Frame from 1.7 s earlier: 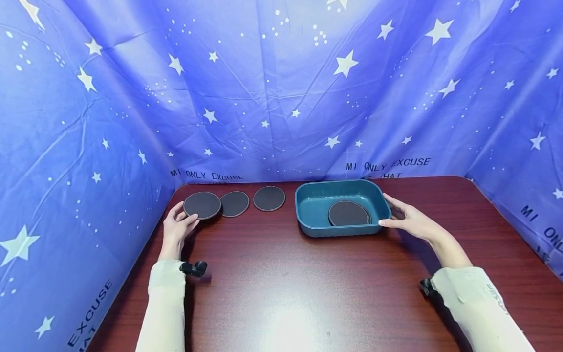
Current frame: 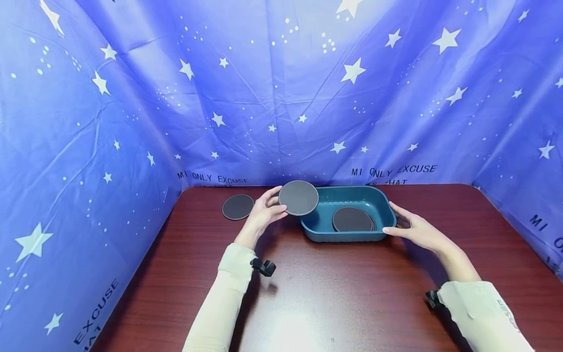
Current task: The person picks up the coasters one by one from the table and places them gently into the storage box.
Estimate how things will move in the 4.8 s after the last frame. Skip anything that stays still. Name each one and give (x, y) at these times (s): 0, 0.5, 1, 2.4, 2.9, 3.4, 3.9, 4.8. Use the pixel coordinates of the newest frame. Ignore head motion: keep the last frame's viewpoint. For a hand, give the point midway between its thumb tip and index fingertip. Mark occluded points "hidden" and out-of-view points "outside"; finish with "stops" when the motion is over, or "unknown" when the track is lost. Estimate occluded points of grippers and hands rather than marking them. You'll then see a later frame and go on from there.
round dark gray coaster: (298, 198) (328, 201) (347, 215) (349, 221) stops
left hand: (287, 197) (317, 198) (338, 207) (300, 186) (246, 191) (229, 201) (236, 206) (227, 204)

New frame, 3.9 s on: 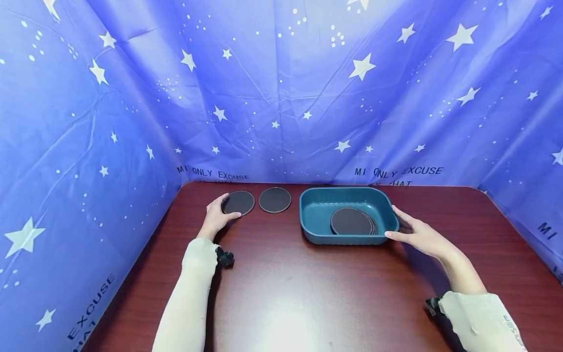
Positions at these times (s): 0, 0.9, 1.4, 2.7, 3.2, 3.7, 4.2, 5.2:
round dark gray coaster: (238, 203) (239, 203) (241, 197) (279, 195) (297, 199) (315, 202) (337, 211) (348, 221)
left hand: (236, 204) (227, 201) (228, 197) (266, 191) (284, 194) (302, 196) (326, 201) (340, 211)

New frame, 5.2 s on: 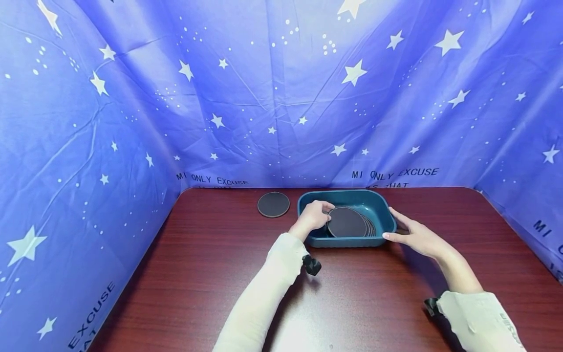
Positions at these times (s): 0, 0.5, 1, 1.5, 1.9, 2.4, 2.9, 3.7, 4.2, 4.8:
left hand: (338, 213) (338, 213) (321, 190) (294, 186) (277, 193) (267, 199) (270, 204) (274, 205) (266, 204) (264, 200)

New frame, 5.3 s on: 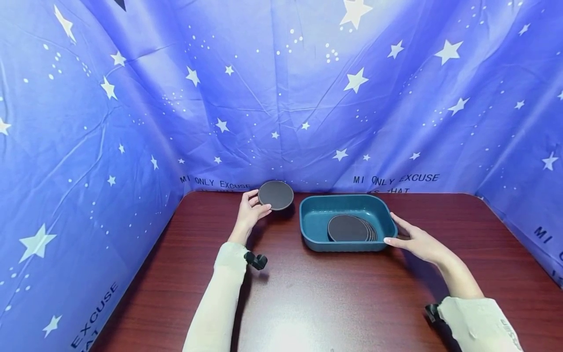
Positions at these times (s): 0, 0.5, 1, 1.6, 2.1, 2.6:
round dark gray coaster: (275, 196) (288, 194) (301, 198) (318, 206) (334, 216) (341, 225)
left hand: (267, 199) (276, 199) (288, 199) (306, 202) (323, 208) (333, 215)

